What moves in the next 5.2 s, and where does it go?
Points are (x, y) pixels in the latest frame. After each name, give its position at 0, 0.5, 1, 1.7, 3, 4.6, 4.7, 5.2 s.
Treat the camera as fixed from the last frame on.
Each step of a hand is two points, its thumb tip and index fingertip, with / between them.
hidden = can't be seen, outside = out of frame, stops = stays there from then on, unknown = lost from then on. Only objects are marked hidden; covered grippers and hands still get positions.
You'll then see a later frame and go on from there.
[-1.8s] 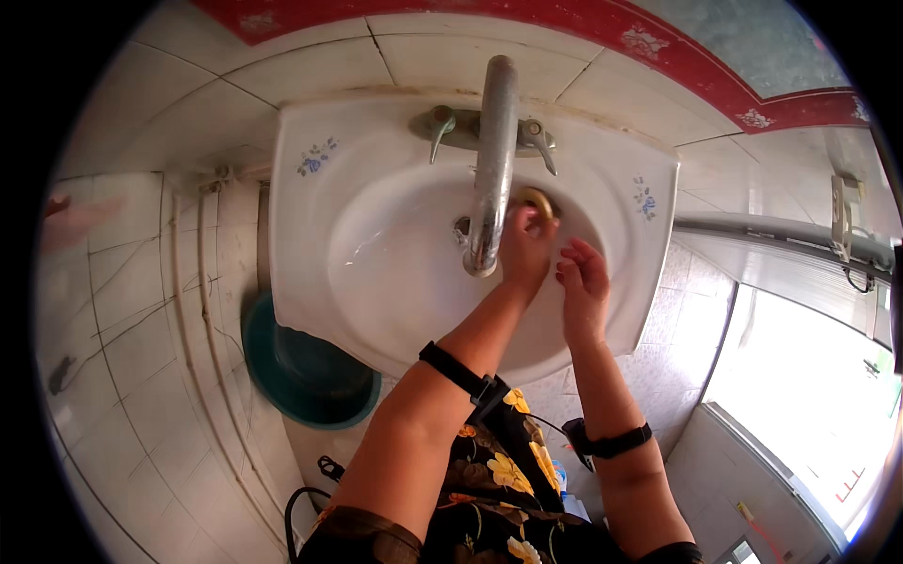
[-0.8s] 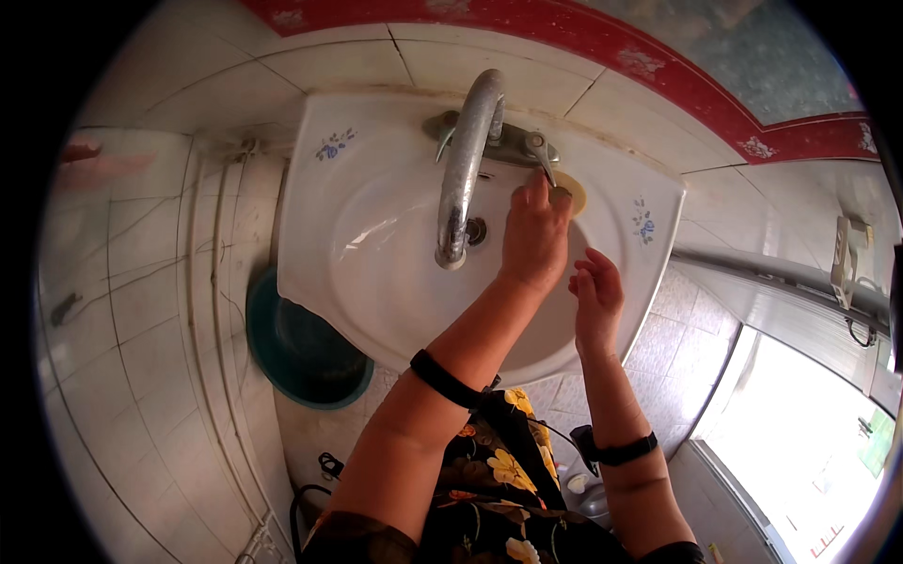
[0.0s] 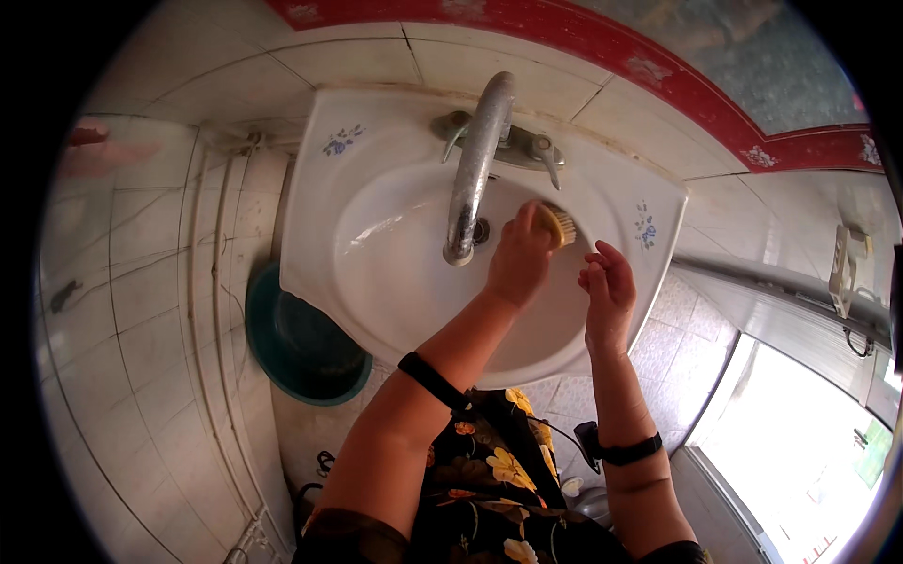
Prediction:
round yellow scrub brush: (555, 226) (480, 254) (447, 238) (518, 232) (486, 292) (432, 283) (444, 282) (429, 283)
left hand: (546, 253)/(545, 238) (484, 260)/(480, 243) (454, 259)/(452, 240) (525, 250)/(512, 237) (486, 308)/(486, 296) (435, 303)/(430, 296) (444, 298)/(441, 292) (410, 263)/(412, 259)
right hand: (593, 265)/(596, 245) (525, 247)/(522, 230) (474, 242)/(466, 230) (567, 176)/(561, 152) (502, 313)/(491, 289) (546, 216)/(564, 189) (507, 229)/(528, 203) (412, 272)/(414, 244)

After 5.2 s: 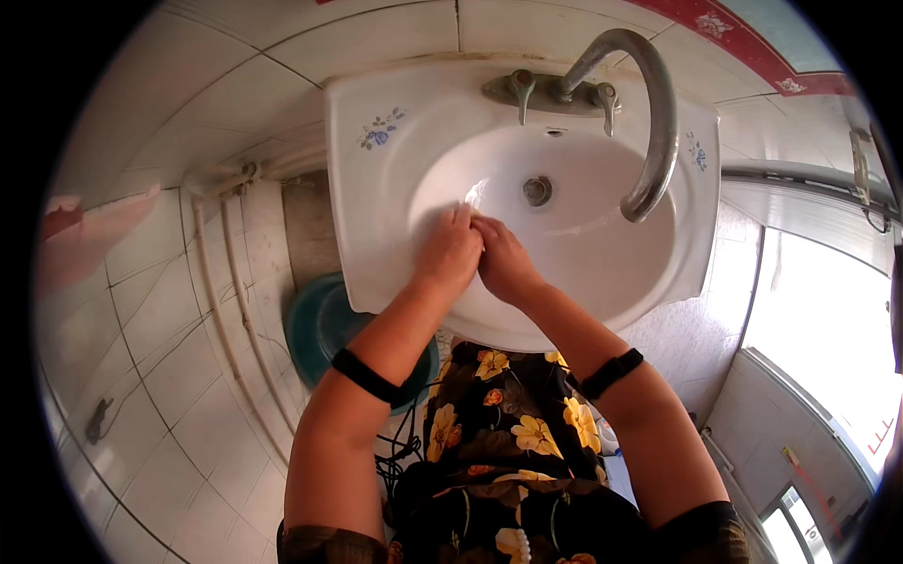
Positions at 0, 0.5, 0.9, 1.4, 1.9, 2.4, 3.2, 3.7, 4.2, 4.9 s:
round yellow scrub brush: (501, 256) (487, 261) (457, 268) (455, 260) (494, 288) (559, 305) (534, 304) (581, 288) (628, 257) (638, 254)
left hand: (476, 241)/(474, 237) (489, 287)/(485, 281) (465, 296)/(466, 280) (456, 282)/(458, 267) (500, 316)/(499, 300) (560, 328)/(564, 312) (533, 329)/(538, 312) (582, 319)/(585, 302) (627, 282)/(629, 267) (635, 280)/(636, 269)
right hand: (483, 249)/(475, 221) (506, 277)/(491, 269) (477, 291)/(461, 284) (471, 281)/(461, 274) (505, 317)/(498, 308) (565, 328)/(559, 318) (543, 329)/(535, 322) (590, 317)/(584, 309) (639, 279)/(633, 263) (650, 281)/(641, 265)

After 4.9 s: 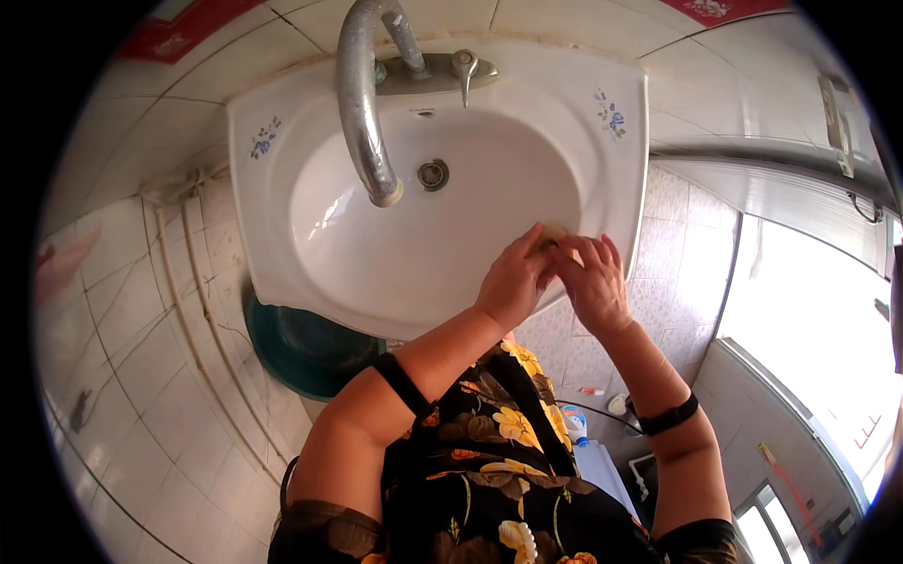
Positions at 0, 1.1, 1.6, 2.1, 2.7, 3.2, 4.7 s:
round yellow scrub brush: (552, 238) (533, 137) (546, 155) (545, 156) (504, 121) (494, 107) (385, 118)
left hand: (549, 267)/(551, 254) (540, 170)/(547, 161) (552, 189)/(558, 176) (542, 182)/(547, 173) (506, 154)/(508, 145) (503, 141)/(497, 127) (392, 154)/(386, 136)
right hand: (565, 268)/(554, 250) (559, 160)/(544, 140) (562, 180)/(550, 164) (555, 173)/(544, 160) (528, 132)/(518, 123) (518, 105)/(509, 95) (421, 118)/(443, 118)

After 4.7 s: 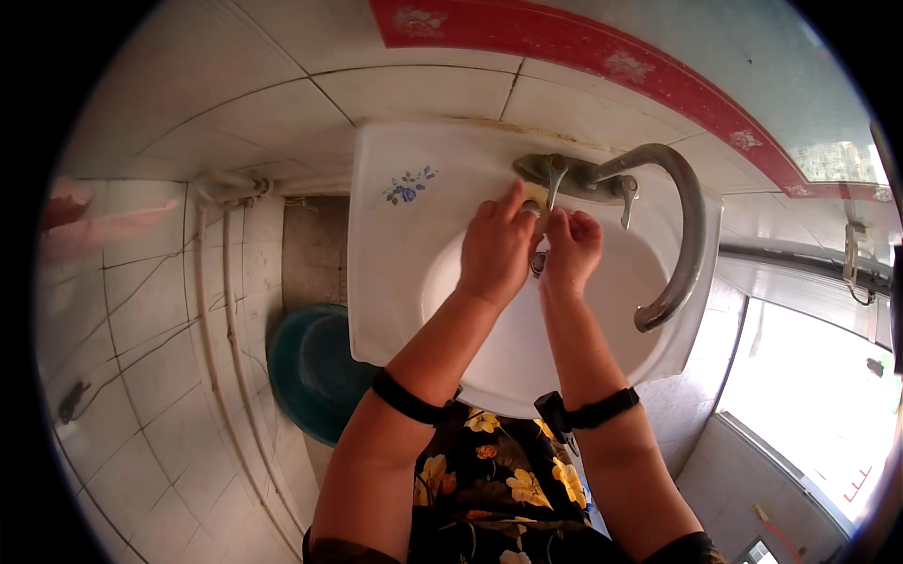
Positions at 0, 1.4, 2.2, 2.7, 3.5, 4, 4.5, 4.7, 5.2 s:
round yellow scrub brush: (531, 202) (535, 194) (527, 197) (409, 234) (410, 258) (406, 314) (429, 350) (409, 320) (377, 303)
left hand: (530, 237)/(529, 220) (520, 225)/(521, 211) (516, 228)/(516, 212) (411, 271)/(409, 251) (414, 293)/(408, 274) (410, 346)/(406, 330) (431, 375)/(429, 360) (420, 350)/(416, 333) (396, 335)/(385, 322)
right hand: (557, 209)/(571, 212) (555, 202)/(559, 209) (545, 204)/(546, 212) (428, 235)/(430, 229) (428, 258)/(427, 250) (422, 313)/(421, 307) (445, 346)/(442, 339) (424, 315)/(425, 311) (390, 296)/(390, 290)

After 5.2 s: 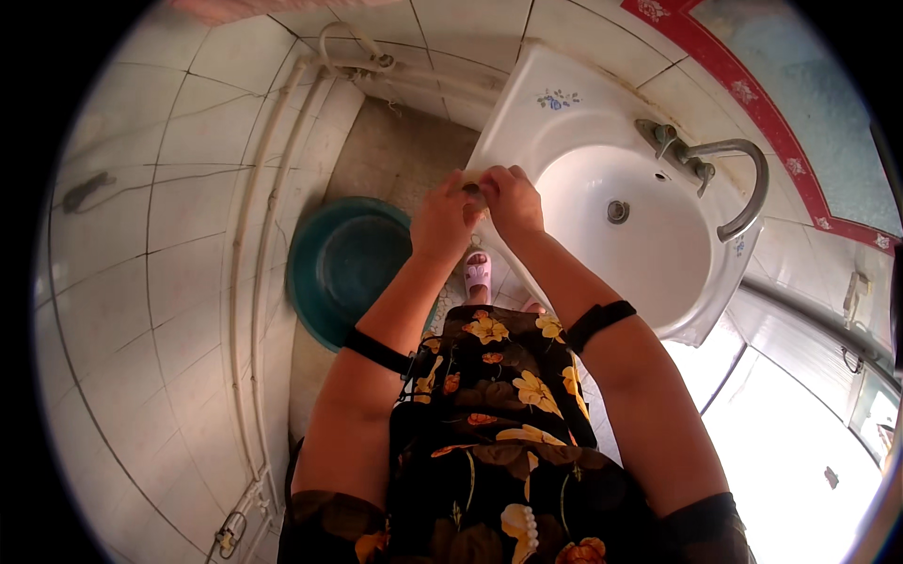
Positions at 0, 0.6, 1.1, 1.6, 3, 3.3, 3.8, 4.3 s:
round yellow scrub brush: (471, 188) (543, 204) (619, 229) (625, 240) (569, 100) (539, 130) (516, 159) (491, 185)
left hand: (477, 222)/(472, 206) (545, 227)/(538, 211) (621, 228)/(608, 233) (630, 230)/(617, 238) (563, 120)/(566, 107) (527, 152)/(534, 137) (503, 180)/(509, 166) (482, 214)/(486, 200)
right hand: (486, 185)/(487, 181) (600, 199)/(604, 196) (680, 191)/(679, 186) (686, 205)/(697, 195) (584, 128)/(605, 110) (549, 185)/(543, 149) (531, 216)/(521, 182) (511, 242)/(497, 211)

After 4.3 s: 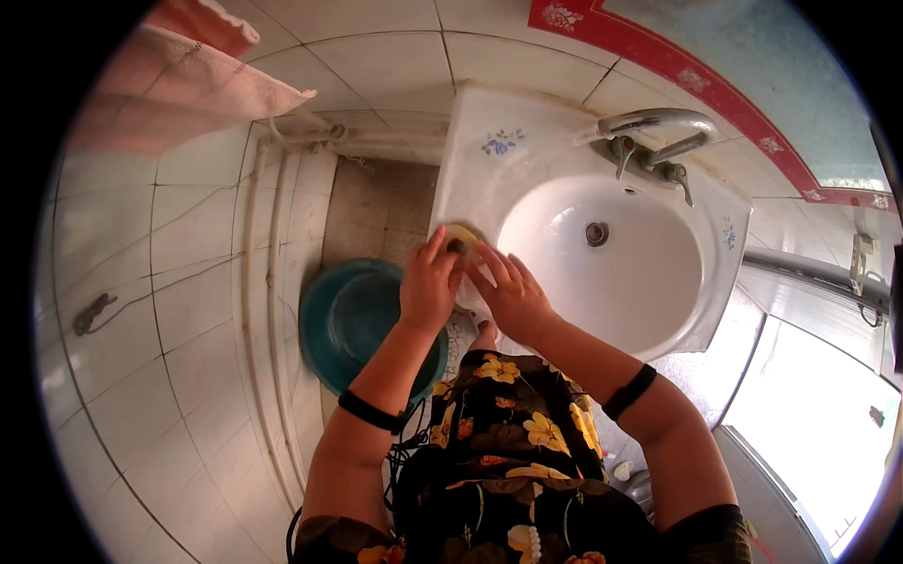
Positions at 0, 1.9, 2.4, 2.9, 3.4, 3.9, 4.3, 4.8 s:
round yellow scrub brush: (459, 243) (669, 218) (691, 280) (686, 318) (666, 298) (579, 260) (555, 207) (548, 212)
curved chrome faucet spout: (666, 117) (739, 156) (740, 158) (740, 158) (740, 158) (736, 169) (720, 191) (685, 173)
left hand: (456, 273)/(457, 258) (672, 234)/(674, 220) (686, 291)/(685, 288) (681, 327)/(682, 321) (653, 320)/(657, 309) (571, 278)/(573, 267) (559, 227)/(553, 213) (550, 226)/(539, 219)
right hand: (491, 295)/(470, 268) (750, 204)/(749, 187) (691, 314)/(692, 290) (686, 347)/(688, 324) (677, 325)/(685, 299) (743, 242)/(750, 224) (681, 271)/(693, 257) (640, 255)/(654, 231)

